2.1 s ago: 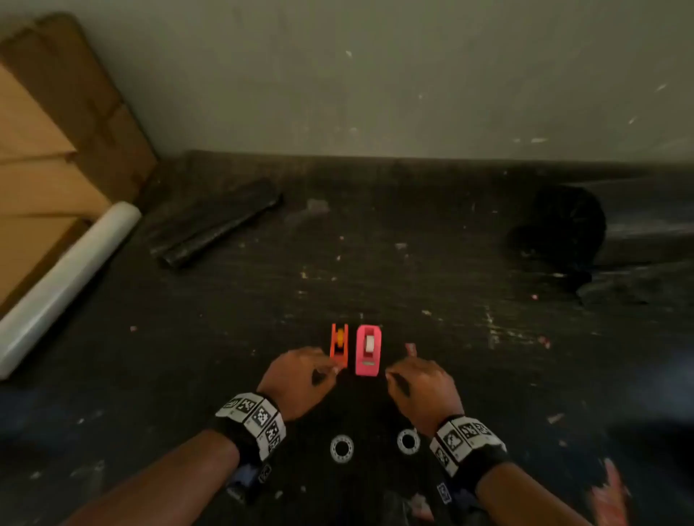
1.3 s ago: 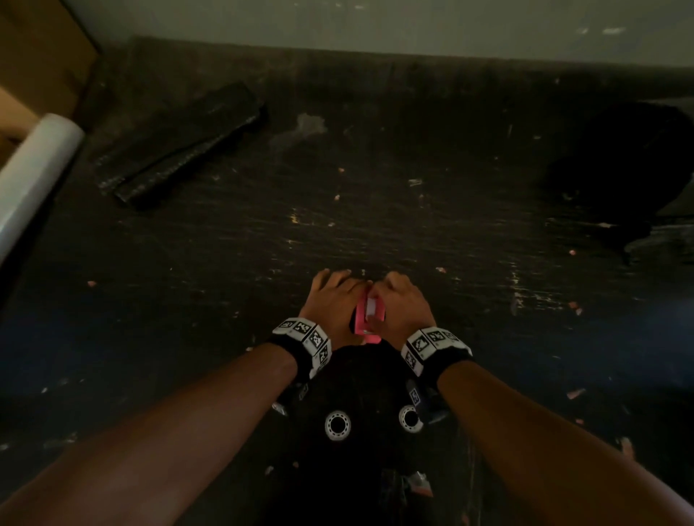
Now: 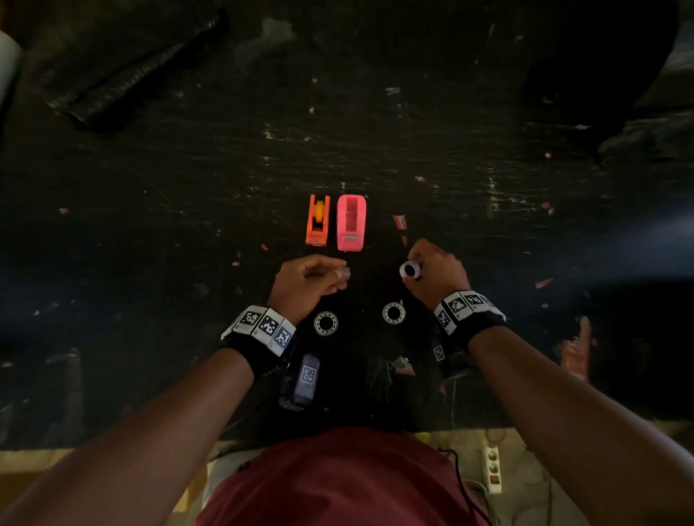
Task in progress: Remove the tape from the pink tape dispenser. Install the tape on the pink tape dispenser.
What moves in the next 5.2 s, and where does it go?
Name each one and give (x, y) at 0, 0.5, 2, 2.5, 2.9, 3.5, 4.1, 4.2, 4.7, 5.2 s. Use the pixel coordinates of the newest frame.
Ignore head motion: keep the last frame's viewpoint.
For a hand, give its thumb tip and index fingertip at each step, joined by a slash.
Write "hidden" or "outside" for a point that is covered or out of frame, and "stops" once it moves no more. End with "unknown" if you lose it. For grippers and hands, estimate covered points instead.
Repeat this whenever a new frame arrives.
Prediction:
clear tape roll with white core: (394, 313) (394, 313) (354, 289) (355, 287) (354, 277) (361, 217) (352, 218) stops
small translucent tape spindle: (343, 273) (337, 296) (346, 288) (354, 288) (352, 277) (360, 215) hidden hidden hidden hidden
left hand: (338, 273)/(346, 265) (333, 297)/(338, 287) (341, 292)/(346, 276) (353, 290)/(350, 269) (347, 273)/(353, 261) (345, 237)/(338, 191) (356, 246)/(348, 196) stops
right hand: (407, 275)/(411, 262) (381, 312)/(410, 315) (352, 305)/(356, 277) (354, 307)/(359, 282) (351, 293)/(355, 269) (360, 227)/(361, 210) (350, 220)/(355, 207) (350, 220)/(353, 211) (352, 233)/(354, 229) (355, 258)/(356, 260)

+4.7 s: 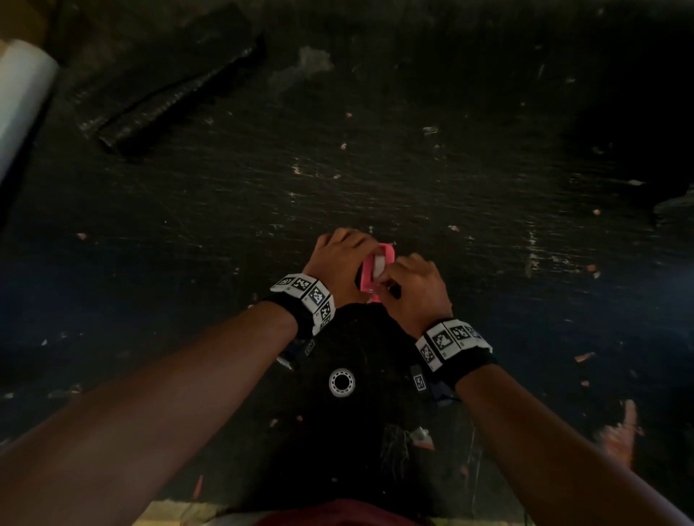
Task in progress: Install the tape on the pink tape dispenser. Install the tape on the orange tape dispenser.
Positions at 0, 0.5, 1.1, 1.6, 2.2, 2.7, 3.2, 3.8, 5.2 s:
orange tape dispenser body: (344, 272) (344, 272) (344, 272) (348, 275) (366, 307) (368, 324) (370, 340) (408, 370) (372, 392)
orange dispenser side plate: (334, 268) (334, 268) (334, 268) (339, 274) (306, 312) (278, 332) (269, 364) stops
clear tape roll with white core: (342, 382) (342, 382) (342, 382) (342, 382) (342, 382) (342, 382) (342, 382) (342, 382) (351, 370)
thin yellow tape roll: (344, 261) (344, 261) (344, 261) (349, 264) (369, 289) (369, 305) (337, 325) hidden hidden
left hand: (375, 302)/(376, 249) (377, 302)/(376, 249) (342, 310)/(346, 231) (339, 310)/(340, 244) (310, 344)/(306, 271) (316, 347)/(302, 277) (344, 341)/(341, 315) (336, 405)/(359, 366) (347, 407)/(347, 351)
right hand: (378, 288)/(381, 284) (379, 314)/(380, 317) (378, 299)/(380, 291) (383, 289)/(394, 264) (371, 322)/(375, 272) (369, 340)/(376, 286) (375, 357)/(379, 303) (409, 386)/(420, 333) (375, 414)/(386, 345)

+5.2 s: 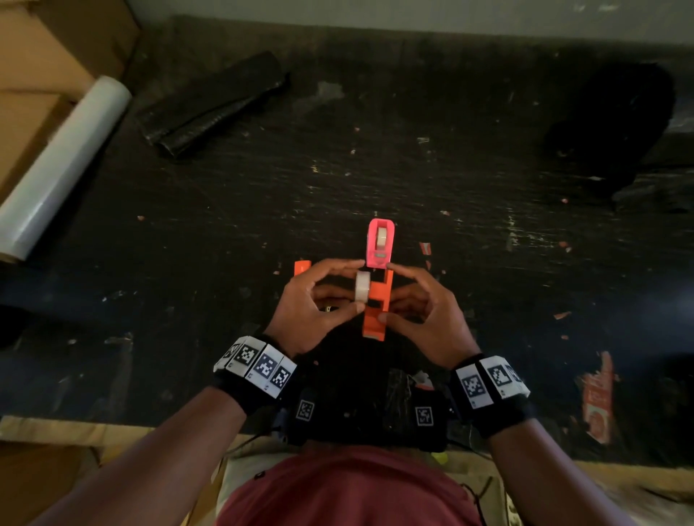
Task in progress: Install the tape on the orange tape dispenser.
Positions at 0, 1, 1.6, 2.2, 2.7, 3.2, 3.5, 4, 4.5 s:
left hand: (359, 308)/(359, 265) (361, 298)/(363, 269) (358, 312)/(362, 274) (362, 314)/(366, 274) (364, 304)/(365, 271) (365, 294)/(366, 276) (360, 284)/(366, 277) (362, 301)/(369, 266) (359, 291)/(365, 262)
right hand: (381, 320)/(389, 267) (380, 319)/(387, 265) (376, 320)/(380, 264) (374, 321)/(378, 263) (375, 319)/(381, 263) (374, 320)/(380, 263) (374, 320)/(379, 263) (376, 314)/(383, 258) (376, 310)/(381, 252)

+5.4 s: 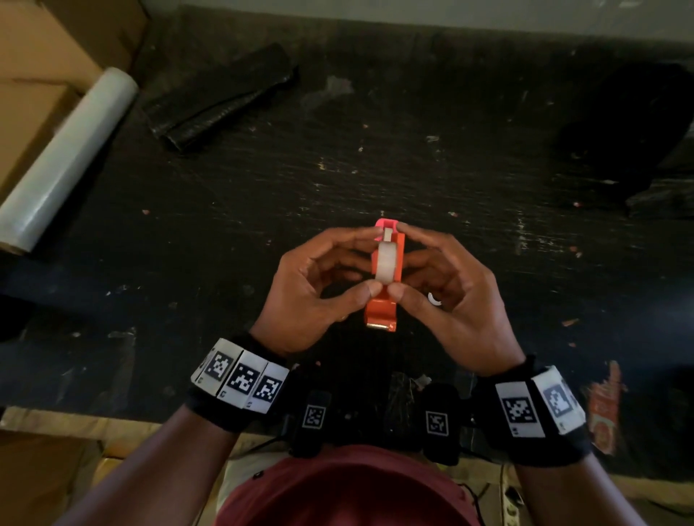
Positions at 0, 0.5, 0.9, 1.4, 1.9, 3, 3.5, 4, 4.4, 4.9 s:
orange tape dispenser body: (385, 282) (384, 280) (381, 283) (371, 288) (371, 287) (364, 294) (367, 291) (372, 274) (373, 276) (384, 263)
clear tape roll with white core: (386, 262) (389, 257) (389, 257) (381, 258) (382, 258) (374, 267) (378, 263) (373, 250) (382, 257) (389, 248)
left hand: (372, 284)/(371, 231) (371, 273)/(370, 239) (371, 278)/(372, 243) (370, 277)/(369, 242) (377, 277)/(370, 247) (368, 284)/(364, 257) (372, 279)/(369, 254) (364, 264)/(368, 248) (370, 270)/(372, 252) (320, 274)/(315, 246)
right hand: (393, 287)/(405, 227) (395, 279)/(402, 230) (394, 279)/(401, 231) (396, 276)/(399, 240) (400, 273)/(402, 248) (389, 278)/(389, 262) (392, 269)/(395, 259) (387, 281)/(400, 228) (381, 291)/(390, 233) (390, 277)/(400, 225)

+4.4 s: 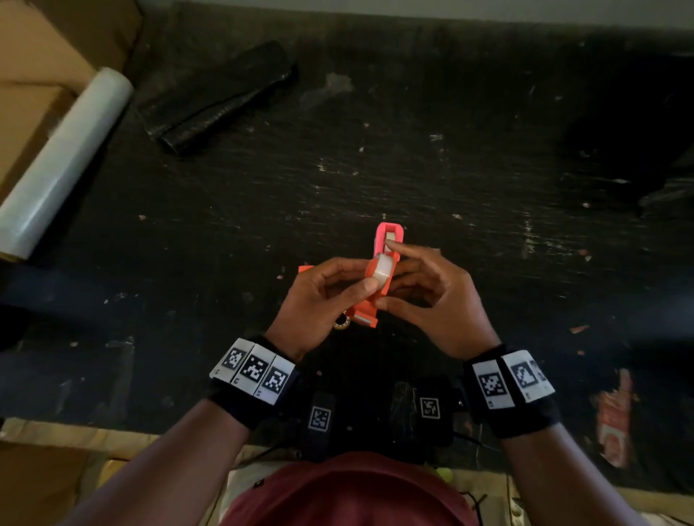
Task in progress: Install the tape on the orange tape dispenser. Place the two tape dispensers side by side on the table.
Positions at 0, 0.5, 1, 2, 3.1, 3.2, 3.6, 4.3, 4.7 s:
pink tape dispenser: (388, 244) (388, 244) (388, 244) (388, 244) (383, 240) (381, 242) (381, 246) (377, 263) (377, 263)
orange tape dispenser body: (374, 290) (386, 274) (391, 274) (378, 281) (358, 249) stops
orange dispenser side plate: (305, 270) (307, 283) (312, 286) (356, 273) (349, 242) stops
clear tape roll with white core: (383, 270) (391, 259) (395, 258) (377, 265) (360, 239) (358, 234) stops
left hand: (370, 284)/(373, 264) (320, 282)/(315, 252) (323, 294)/(319, 260) (356, 283)/(359, 236) (355, 258)/(357, 219) (354, 252)/(355, 217) (354, 247)/(354, 215) (350, 272)/(355, 226) (351, 271)/(357, 225)
right hand: (382, 306)/(391, 245) (392, 289)/(402, 234) (395, 283)/(404, 236) (383, 293)/(388, 245) (360, 259)/(366, 231) (362, 253)/(367, 223) (362, 250)/(366, 222) (351, 230)/(357, 233) (353, 228)/(356, 229)

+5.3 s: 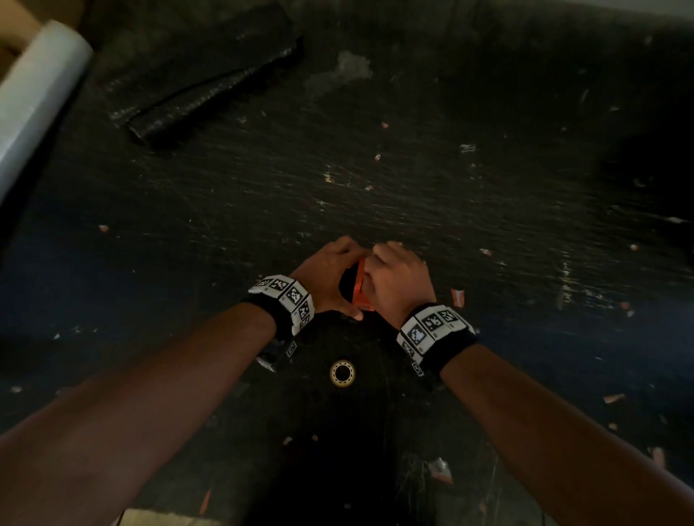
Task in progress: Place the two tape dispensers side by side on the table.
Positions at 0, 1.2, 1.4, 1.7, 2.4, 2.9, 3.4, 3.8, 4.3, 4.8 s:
right hand: (366, 279)/(373, 277) (371, 282)/(373, 278) (370, 282)/(373, 278) (366, 290)/(372, 276) (369, 276)/(373, 275) (366, 277)/(372, 269) (358, 309)/(368, 289) (356, 315)/(364, 288) (356, 320)/(361, 302) (360, 310)/(366, 300)

